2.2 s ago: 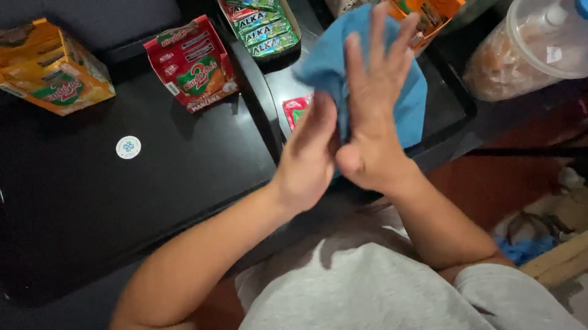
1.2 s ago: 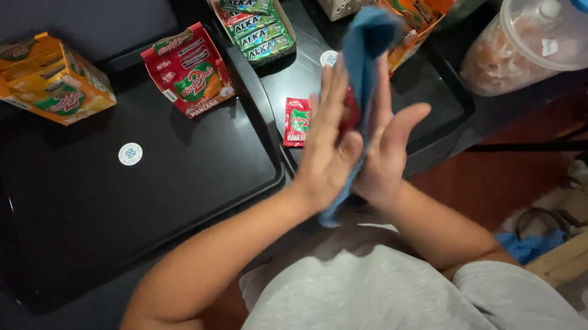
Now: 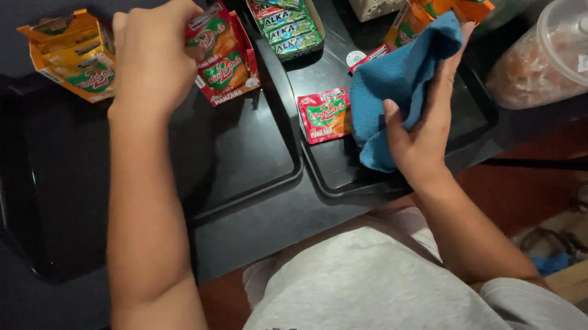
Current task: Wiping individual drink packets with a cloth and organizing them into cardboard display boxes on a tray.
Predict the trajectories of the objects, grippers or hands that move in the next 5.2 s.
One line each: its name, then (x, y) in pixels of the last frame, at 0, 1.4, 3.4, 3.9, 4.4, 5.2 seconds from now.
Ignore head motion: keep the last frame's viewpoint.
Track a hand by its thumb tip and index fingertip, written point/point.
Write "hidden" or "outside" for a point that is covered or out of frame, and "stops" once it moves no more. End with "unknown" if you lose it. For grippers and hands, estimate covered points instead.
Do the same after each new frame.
blue cleaning cloth: (400, 87) (450, 80) (365, 80) (371, 102) (363, 108) (330, 133)
red cardboard display box: (223, 64) (223, 64) (223, 64) (223, 64) (223, 64) (210, 78)
red drink packet: (324, 116) (355, 85) hidden (307, 43) (205, 28) (192, 60)
left hand: (191, 51)/(201, 23) (339, 90)/(339, 104) (383, 97)/(399, 73) (282, 63)/(295, 38) (200, 46)/(191, 28) (226, 100)/(171, 42)
right hand: (389, 97)/(453, 45) (451, 96)/(523, 65) (357, 146)/(388, 65) (348, 127)/(408, 57) (350, 130)/(396, 61) (227, 44)/(226, 49)

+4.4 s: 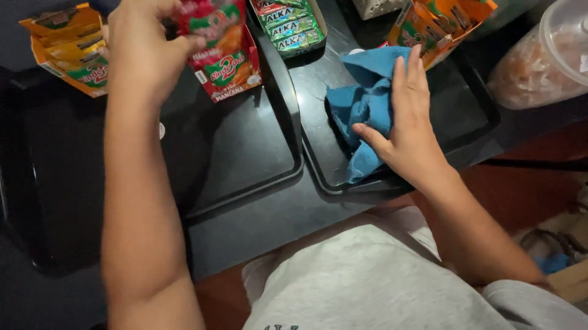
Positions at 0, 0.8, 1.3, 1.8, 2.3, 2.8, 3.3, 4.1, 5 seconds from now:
blue cleaning cloth: (367, 105) (334, 131) (334, 131) (334, 131) (334, 131) (334, 131) (334, 131) (496, 93) (319, 87)
red cardboard display box: (225, 62) (220, 75) (221, 74) (219, 72) (223, 74) (218, 70) (220, 63) stops
red drink packet: (211, 23) (212, 56) hidden hidden hidden hidden hidden hidden hidden
red drink packet: (364, 58) (364, 58) (364, 58) (364, 58) (364, 58) (364, 58) (364, 58) (380, 61) (333, 98)
left hand: (204, 42)/(195, 23) (229, 97)/(175, 38) (231, 97)/(173, 39) (239, 100)/(168, 39) (240, 101)/(170, 36) (242, 97)/(157, 37) (237, 95)/(155, 37) (372, 60)/(363, 54) (293, 117)/(331, 87)
right hand: (353, 128)/(401, 60) (232, 41)/(230, 45) (219, 56)/(217, 50) (228, 68)/(231, 63) (221, 53)/(229, 51) (236, 77)/(221, 46) (343, 167)/(322, 114) (506, 92)/(527, 72) (318, 113)/(323, 65)

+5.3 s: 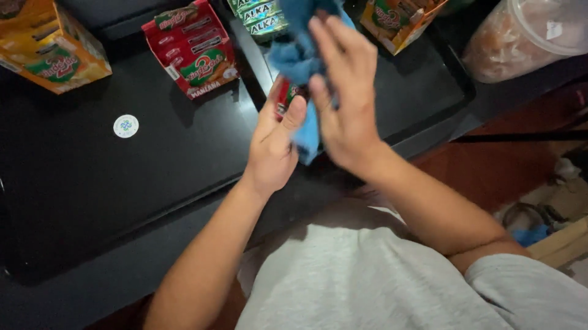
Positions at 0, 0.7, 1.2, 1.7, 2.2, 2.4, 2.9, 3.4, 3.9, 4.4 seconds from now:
blue cleaning cloth: (308, 64) (333, 91) (335, 52) (345, 91) stops
red drink packet: (288, 96) (309, 91) (312, 90) (267, 85) (185, 25) (154, 2) (171, 33) (174, 36) (184, 43) (189, 39)
left hand: (299, 100)/(303, 72) (290, 125)/(299, 52) (329, 112)/(324, 76) (244, 72)/(240, 47) (186, 82)/(156, 53) (174, 80)/(161, 66) (189, 72)/(144, 43) (183, 71)/(167, 63) (190, 71)/(134, 31) (176, 62)/(163, 40)
right hand: (316, 83)/(313, 30) (331, 71)/(341, 24) (338, 49)/outside (287, 109)/(258, 67) unknown

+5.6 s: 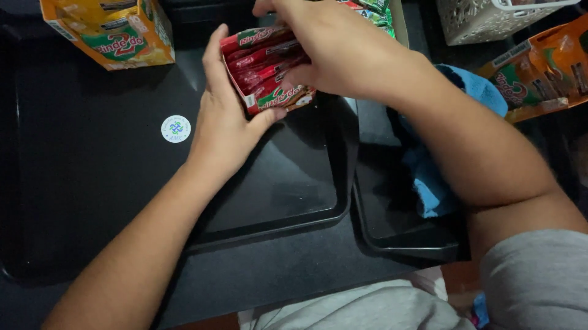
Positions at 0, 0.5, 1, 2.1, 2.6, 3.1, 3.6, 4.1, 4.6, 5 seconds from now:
blue cleaning cloth: (434, 156) (434, 156) (525, 184) (499, 181) (474, 174) outside stops
red cardboard display box: (268, 72) (268, 61) (445, 71) (506, 76) stops
yellow-orange cardboard display box: (110, 27) (110, 27) (110, 27) (110, 27) (146, 43) (333, 91) (509, 161) (549, 158) (516, 172) (554, 181)
yellow drink packet: hidden hidden hidden hidden hidden hidden outside (471, 141) outside outside
small bunch of yellow drink packets: hidden hidden hidden hidden hidden hidden hidden (538, 161) (494, 160) (439, 112)
left hand: (285, 109)/(221, 26) (279, 109)/(230, 40) (414, 120)/(419, 36) (276, 49)/(260, 17) (142, 67)/(98, 23) (341, 149)/(306, 70) (514, 191)/(474, 166) (403, 124)/(405, 101) (476, 159)/(451, 158) (403, 92)/(390, 104)
right hand: (297, 81)/(261, 12) (384, 136)/(382, 44) (550, 212)/(528, 166) (504, 204)/(498, 160) (473, 176)/(488, 140) (508, 237)/(528, 163) (512, 215)/(558, 166) (559, 211)/outside (518, 217)/(565, 171) (582, 225)/outside

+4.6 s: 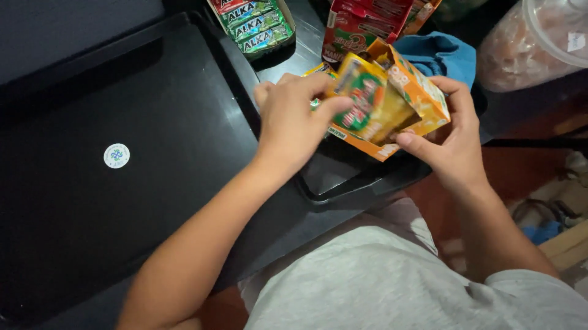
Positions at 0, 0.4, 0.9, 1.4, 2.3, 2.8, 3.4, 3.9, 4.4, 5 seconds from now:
blue cleaning cloth: (441, 60) (441, 60) (441, 60) (441, 60) (422, 83) (417, 90) (338, 149) (300, 111) (314, 108) (376, 117)
yellow-orange cardboard display box: (395, 101) (420, 97) (411, 80) (385, 103) (427, 58) (261, 43) (333, 81) (285, 78) (308, 71) (303, 18)
small bunch of yellow drink packets: (367, 96) (314, 71) (326, 121) stops
yellow drink packet: hidden (407, 93) (402, 93) (367, 118) (281, 121) stops
left hand: (349, 100)/(332, 106) (280, 65)/(269, 78) (308, 83)/(295, 45) (366, 121)/(348, 106) (388, 142)/(354, 43) outside (278, 134)/outside (232, 98)/outside (288, 96)/(268, 13) (223, 70)/(226, 62)
right hand: (401, 137)/(428, 86) (437, 125)/(456, 83) (423, 129)/(459, 77) (397, 144)/(418, 84) (412, 125)/(452, 55) (426, 115)/(429, 93) (340, 136)/(333, 83) (366, 119)/(332, 128) (301, 99)/(299, 84) (367, 134)/(373, 66)

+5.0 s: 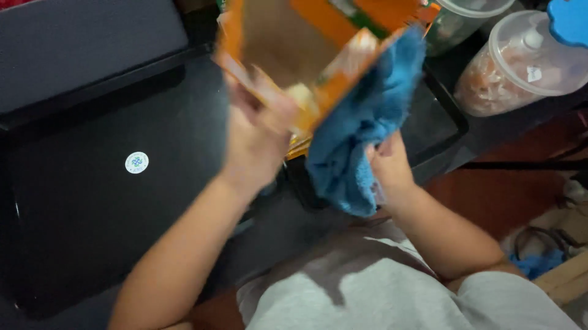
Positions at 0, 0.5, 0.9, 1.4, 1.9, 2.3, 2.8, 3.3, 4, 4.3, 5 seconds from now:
blue cleaning cloth: (363, 124) (365, 130) (342, 162) (363, 89) (350, 158) (430, 101) (403, 132) (394, 128) (403, 102) (415, 117) (410, 103)
yellow-orange cardboard display box: (308, 50) (345, 56) (325, 78) (312, 52) (307, 57) (179, 95) (197, 97) stops
yellow drink packet: (289, 125) (289, 125) (289, 125) (289, 125) (289, 125) (289, 125) (289, 125) (317, 118) (367, 113) (387, 130) (356, 108)
left hand: (243, 88)/(246, 82) (307, 130)/(266, 67) (345, 154)/(286, 80) (339, 114)/(286, 47) (322, 101)/(278, 31) (204, 128)/(155, 100) (197, 141)/(127, 93) (294, 133)/(307, 100) (364, 131)/(356, 82) (367, 139)/(374, 82) (354, 120)/(350, 89)
right hand: (359, 143)/(366, 90) (355, 112)/(357, 71) (340, 131)/(325, 103) (352, 147)/(382, 93) (376, 189)/(369, 172) (435, 126)/(440, 125) (419, 127)/(417, 121) (400, 119)/(404, 103) (414, 87)/(402, 71) (418, 117)/(395, 89) (412, 79)/(415, 61)

